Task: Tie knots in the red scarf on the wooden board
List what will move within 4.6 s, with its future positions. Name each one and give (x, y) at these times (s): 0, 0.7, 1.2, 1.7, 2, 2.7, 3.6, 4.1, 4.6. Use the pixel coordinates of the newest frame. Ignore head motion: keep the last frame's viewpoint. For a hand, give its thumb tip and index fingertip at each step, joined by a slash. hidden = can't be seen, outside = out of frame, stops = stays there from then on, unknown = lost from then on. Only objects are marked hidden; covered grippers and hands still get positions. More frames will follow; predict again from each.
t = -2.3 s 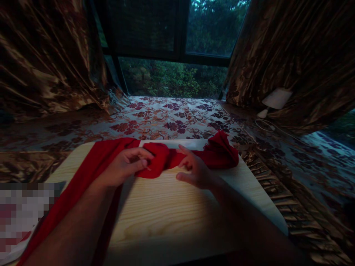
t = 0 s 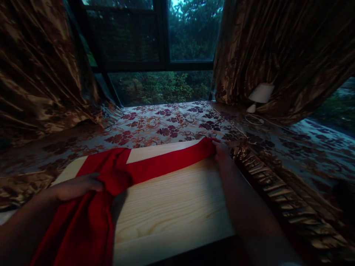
red fringed scarf: (147, 169) (150, 168) (149, 169) (151, 173) (152, 172) (153, 176) (148, 153) (151, 159) (160, 152)
left hand: (107, 186)/(109, 189) (128, 173)/(130, 167) (129, 174)/(130, 170) (129, 175)/(133, 168) (128, 174)/(131, 170) (129, 176)/(129, 178) (136, 159)/(132, 163) (142, 161)/(139, 165) (149, 152)/(147, 154)
right hand: (211, 141)/(212, 138) (215, 145)/(211, 143) (221, 151)/(214, 150) (223, 155)/(221, 156) (225, 146)/(225, 148) (219, 156)/(217, 149) (188, 181)/(185, 183) (174, 168)/(175, 168) (177, 148)/(178, 150)

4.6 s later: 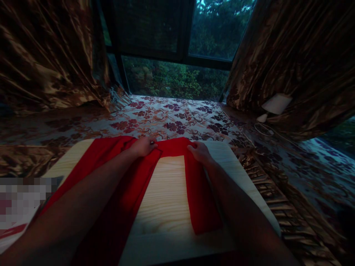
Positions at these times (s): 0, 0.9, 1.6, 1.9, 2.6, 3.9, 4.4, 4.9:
red fringed scarf: (169, 147) (158, 165) (159, 163) (158, 163) (161, 159) (158, 163) stops
left hand: (158, 145)/(156, 147) (139, 192)/(146, 177) (135, 175)/(135, 168) (147, 175)/(143, 164) (155, 171)/(153, 162) (149, 168)/(149, 158) (137, 178)/(130, 178) (133, 188)/(131, 186)

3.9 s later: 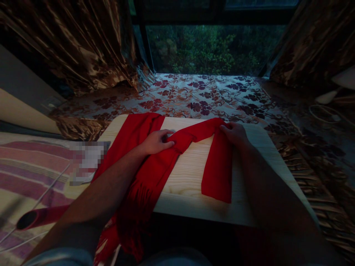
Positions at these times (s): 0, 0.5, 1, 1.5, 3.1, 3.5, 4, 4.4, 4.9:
red fringed scarf: (182, 140) (180, 140) (181, 141) (188, 135) (182, 132) (187, 132) stops
left hand: (175, 143)/(174, 134) (165, 150)/(159, 150) (161, 158)/(160, 156) (182, 137)/(173, 142) (155, 160)/(160, 141) (186, 159)/(183, 163) (184, 161)/(195, 159) (184, 162)/(193, 162) (187, 163)/(194, 162)

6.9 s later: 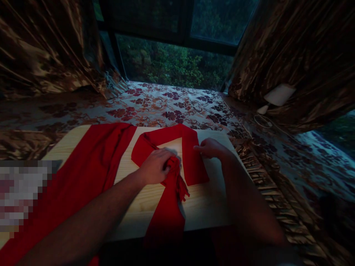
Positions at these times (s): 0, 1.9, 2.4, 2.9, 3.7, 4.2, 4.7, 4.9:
red fringed scarf: (164, 137) (174, 156) (176, 150) (169, 150) (170, 149) (174, 153) (176, 156) (174, 160)
left hand: (167, 167)/(176, 157) (172, 158)/(170, 160) (181, 164)/(174, 160) (166, 146)/(160, 150) (158, 142)/(156, 144) (158, 144)/(157, 145) (164, 148)/(164, 147) (168, 168)/(166, 167)

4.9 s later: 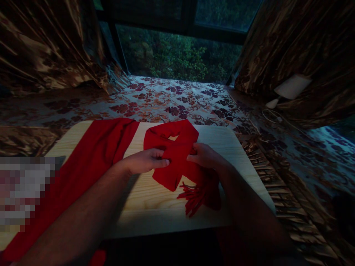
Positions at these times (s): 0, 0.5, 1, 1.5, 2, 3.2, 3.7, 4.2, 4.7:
red fringed scarf: (179, 157) (174, 156) (172, 162) (172, 161) (173, 153) (173, 143) (172, 147) (173, 153) (167, 146)
left hand: (172, 165)/(171, 165) (167, 164)/(166, 161) (156, 139)/(156, 141) (154, 140)/(154, 142) (151, 129)/(152, 125) (156, 137)/(158, 132) (153, 139)/(156, 132) (164, 148)/(167, 145) (151, 130)/(158, 130)
right hand: (186, 158)/(188, 156) (180, 160)/(174, 150) (186, 166)/(192, 168) (191, 140)/(186, 132) (203, 141)/(200, 134) (162, 162)/(155, 161) (154, 173)/(153, 172) (195, 196)/(189, 205) (149, 120)/(151, 118)

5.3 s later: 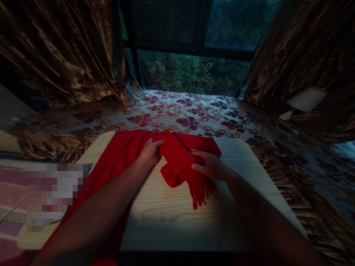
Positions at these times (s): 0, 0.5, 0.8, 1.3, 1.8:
red fringed scarf: (182, 159) (185, 160) (187, 164) stops
left hand: (165, 141)/(164, 136) (162, 139)/(150, 124) (182, 159)/(186, 149) (179, 155)/(183, 148) (179, 154)/(184, 148)
right hand: (192, 165)/(189, 156) (193, 169)/(191, 161) (194, 167)/(192, 163) (202, 170)/(206, 172) (204, 156)/(197, 152)

